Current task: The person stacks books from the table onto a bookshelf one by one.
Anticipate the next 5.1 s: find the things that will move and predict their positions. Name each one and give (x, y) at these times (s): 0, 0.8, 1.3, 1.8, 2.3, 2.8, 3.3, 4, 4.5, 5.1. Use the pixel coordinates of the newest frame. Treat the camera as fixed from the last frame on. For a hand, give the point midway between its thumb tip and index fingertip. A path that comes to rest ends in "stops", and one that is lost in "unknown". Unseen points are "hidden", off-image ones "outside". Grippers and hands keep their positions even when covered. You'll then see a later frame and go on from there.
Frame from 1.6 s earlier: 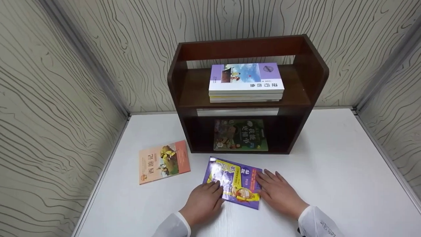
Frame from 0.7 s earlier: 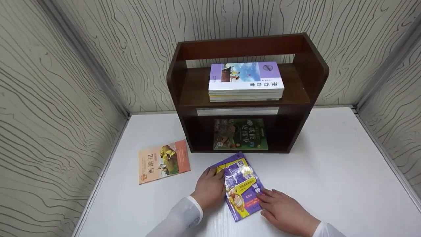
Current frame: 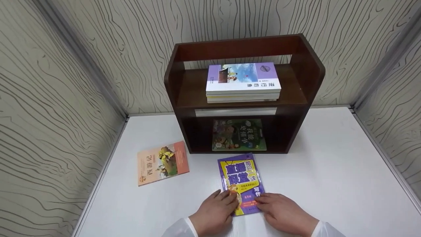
purple and yellow book: (241, 183) (243, 187) (243, 186) (245, 178) (246, 176) (245, 176) (245, 176) (245, 175) (246, 174) (244, 161)
left hand: (242, 211) (241, 219) (233, 199) (235, 183) (234, 181) (231, 193) (223, 191) (221, 187) (224, 187) (220, 174)
right hand: (262, 213) (258, 175) (273, 191) (274, 199) (273, 198) (273, 192) (283, 189) (284, 188) (281, 187) (280, 176)

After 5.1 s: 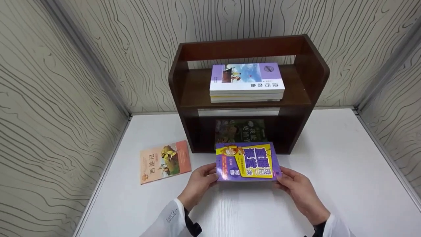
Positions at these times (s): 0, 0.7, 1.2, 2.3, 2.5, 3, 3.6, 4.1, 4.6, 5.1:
purple and yellow book: (247, 161) (244, 130) (241, 127) (240, 133) stops
left hand: (223, 174) (220, 144) (220, 141) (222, 145) (222, 145) (222, 146) (225, 158) (194, 171) (168, 168) (163, 173)
right hand: (283, 177) (278, 147) (271, 142) (268, 146) (268, 147) (269, 147) (270, 151) (273, 166) (257, 179) unknown

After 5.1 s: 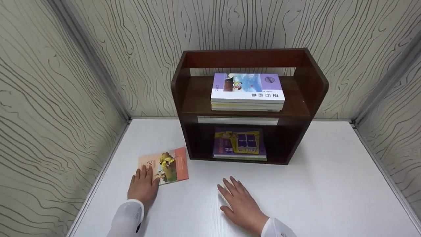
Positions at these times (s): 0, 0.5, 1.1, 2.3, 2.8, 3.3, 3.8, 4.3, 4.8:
peach illustrated book: (162, 168) (165, 174) (170, 181) (173, 189) (189, 191) (214, 188) (239, 187) (240, 187) (241, 190)
left hand: (160, 178) (163, 184) (163, 192) (163, 203) (179, 201) (203, 197) (225, 196) (231, 214) (229, 215)

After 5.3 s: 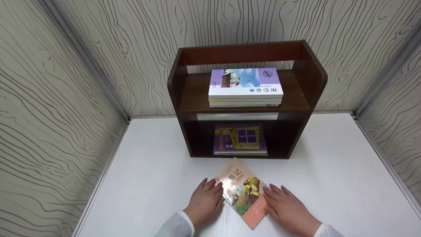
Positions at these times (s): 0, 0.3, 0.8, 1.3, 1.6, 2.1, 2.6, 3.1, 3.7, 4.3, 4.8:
peach illustrated book: (244, 191) (244, 192) (246, 192) (246, 192) (246, 192) (242, 193) (244, 181) (244, 180) stops
left hand: (228, 198) (230, 189) (239, 203) (240, 225) (240, 225) (222, 202) (224, 177) (223, 185) (219, 193) (224, 193) (223, 192)
right hand: (268, 206) (264, 216) (262, 221) (260, 195) (259, 181) (271, 196) (270, 202) (278, 194) (283, 194) stops

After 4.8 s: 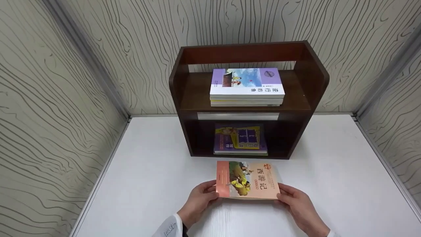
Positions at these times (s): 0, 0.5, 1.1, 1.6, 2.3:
peach illustrated book: (247, 179) (246, 158) (243, 133) (241, 135) (241, 137)
left hand: (223, 192) (221, 172) (221, 148) stops
right hand: (281, 193) (281, 174) (275, 147) (271, 146) (269, 149)

